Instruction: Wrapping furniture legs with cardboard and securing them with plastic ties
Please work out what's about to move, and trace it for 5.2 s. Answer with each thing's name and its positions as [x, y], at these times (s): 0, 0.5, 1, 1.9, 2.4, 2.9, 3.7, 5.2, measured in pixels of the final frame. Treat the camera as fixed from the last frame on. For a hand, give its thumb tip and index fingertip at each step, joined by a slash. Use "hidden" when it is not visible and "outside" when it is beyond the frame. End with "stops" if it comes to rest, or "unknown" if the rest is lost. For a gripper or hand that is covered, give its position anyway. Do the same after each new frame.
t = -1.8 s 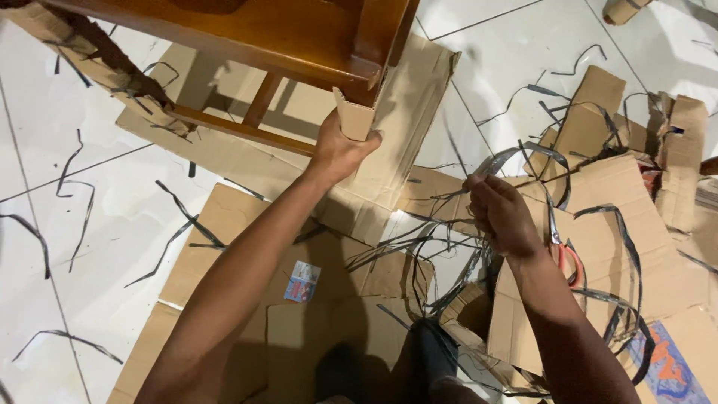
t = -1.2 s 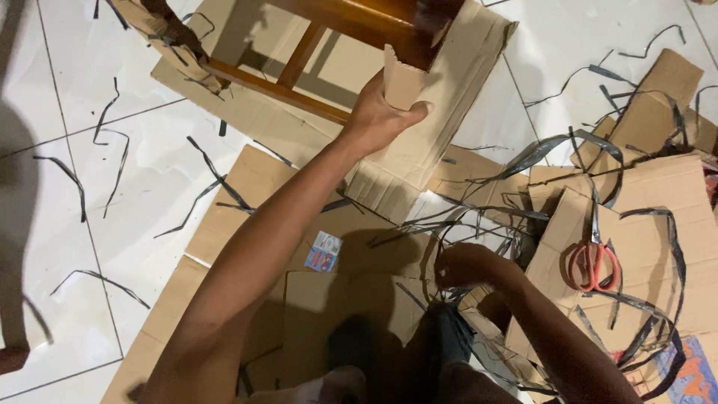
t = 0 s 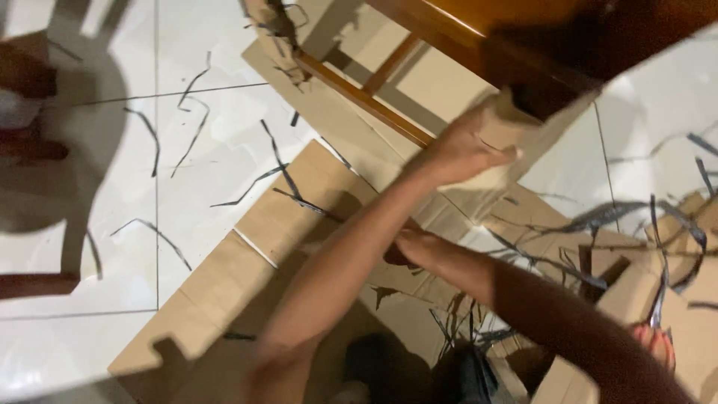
black plastic tie: [414, 232] [415, 234] [544, 195] [557, 133] [499, 133] [451, 132] [497, 153] [515, 165]
left hand: [511, 155]/[509, 100] [519, 153]/[513, 119] [500, 159]/[504, 123] [500, 161]/[489, 114] [484, 151]/[501, 108] [456, 133]/[459, 135] [477, 148]/[475, 153] [486, 164]/[484, 158]
right hand: [370, 231]/[362, 215] [428, 250]/[417, 234] [568, 192]/[567, 193] [511, 152]/[513, 122] [477, 119]/[512, 106] [471, 118]/[510, 112] [516, 155]/[517, 149] [508, 155]/[502, 157]

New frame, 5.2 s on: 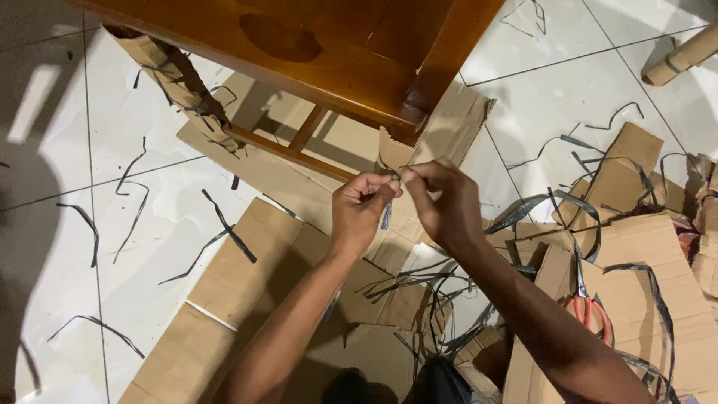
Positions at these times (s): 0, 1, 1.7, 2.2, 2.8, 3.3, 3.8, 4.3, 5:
left hand: [397, 184]/[394, 180] [401, 199]/[397, 192] [389, 174]/[391, 174] [393, 184]/[393, 187] [397, 193]/[393, 202] [391, 187]/[393, 195] [391, 169]/[390, 172] [392, 176]/[391, 177] [404, 188]/[404, 188]
right hand: [404, 173]/[402, 176] [399, 175]/[392, 190] [401, 181]/[399, 197] [409, 192]/[410, 204] [409, 196]/[396, 179] [405, 188]/[398, 181] [405, 186]/[400, 182] [400, 178]/[404, 177] [412, 182]/[409, 177]

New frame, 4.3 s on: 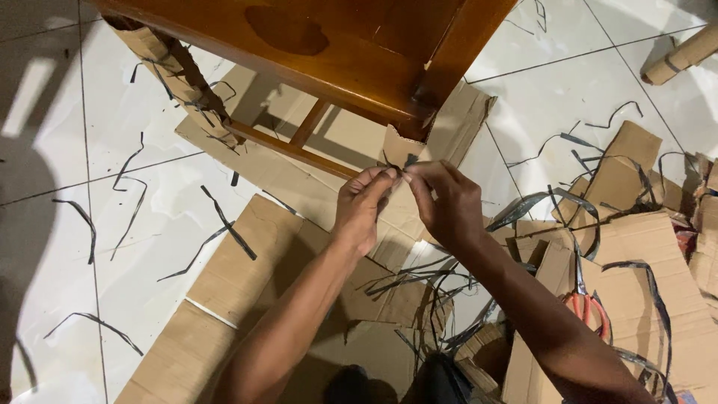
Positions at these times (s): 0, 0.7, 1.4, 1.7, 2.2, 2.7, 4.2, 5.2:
left hand: [395, 174]/[395, 174] [408, 186]/[408, 186] [384, 163]/[384, 176] [384, 163]/[388, 175] [380, 167]/[385, 180] [388, 172]/[391, 186] [392, 183]/[396, 199] [399, 181]/[409, 175]
right hand: [405, 175]/[409, 174] [417, 179]/[414, 174] [422, 160]/[424, 166] [423, 174]/[424, 179] [416, 186]/[417, 192] [429, 165]/[418, 170] [436, 184]/[422, 176] [413, 179]/[411, 178]

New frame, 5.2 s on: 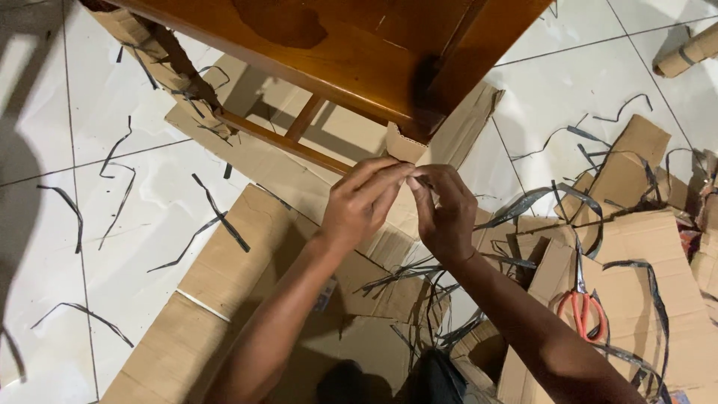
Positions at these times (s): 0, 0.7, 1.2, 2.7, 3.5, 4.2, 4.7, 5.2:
left hand: [397, 178]/[408, 172] [407, 172]/[408, 168] [405, 175]/[405, 171] [397, 176]/[401, 169] [398, 167]/[398, 169] [413, 180]/[410, 180] [410, 175]/[406, 180] [406, 219]/[399, 219]
right hand: [412, 175]/[410, 175] [417, 175]/[421, 173] [417, 175]/[415, 175] [408, 181]/[407, 176] [424, 186]/[425, 186] [415, 205]/[418, 212] [408, 210]/[410, 217] [438, 261]/[440, 263]

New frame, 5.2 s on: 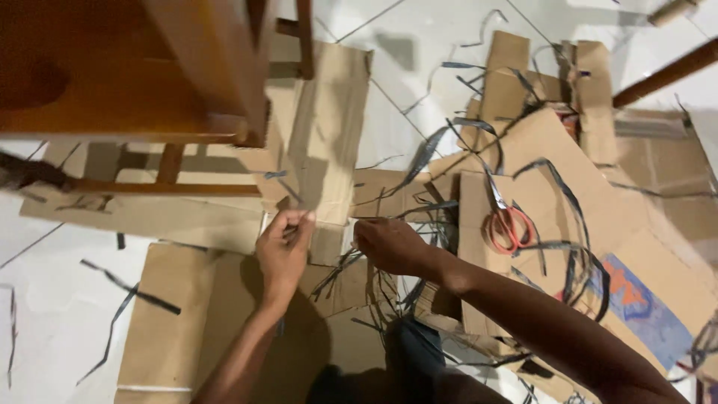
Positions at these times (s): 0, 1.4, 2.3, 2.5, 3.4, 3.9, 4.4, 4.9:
long black plastic tie: hidden hidden hidden hidden [535, 170] [514, 159] [459, 181] [434, 189]
left hand: [310, 216]/[306, 218] [409, 343]/[416, 328] [395, 276]/[404, 273] [408, 261]/[416, 256] [453, 229]/[466, 212] [442, 216]/[444, 202] [451, 181]/[445, 204] [362, 153]/[374, 169]
right hand: [359, 241]/[362, 241] [488, 316]/[479, 306] [494, 228]/[492, 209] [513, 195]/[514, 186] [523, 185]/[530, 184] [513, 168]/[511, 155] [476, 189]/[467, 187] [472, 217]/[466, 215]

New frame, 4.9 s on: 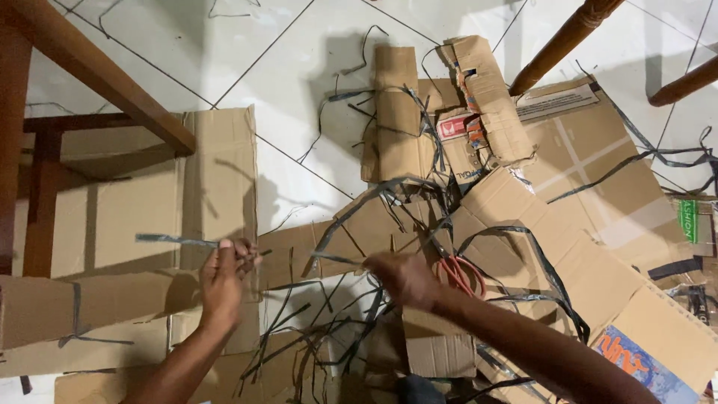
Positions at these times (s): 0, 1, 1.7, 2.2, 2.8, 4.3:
folded cardboard sleeve: [92, 305] [92, 305] [92, 305] [92, 305] [92, 305] [127, 282]
long black plastic tie: [320, 255] [258, 325] [264, 297] [249, 309] [255, 332] [224, 304]
left hand: [225, 244]/[245, 254] [231, 348]/[209, 312] [258, 361]/[227, 304] [196, 336]/[210, 342] [157, 338]/[108, 327] [157, 290]/[136, 271]
right hand: [369, 272]/[365, 269] [298, 319]/[303, 322] [299, 316]/[291, 310] [315, 281]/[312, 281] [249, 323]/[265, 337] [229, 317]/[235, 302]

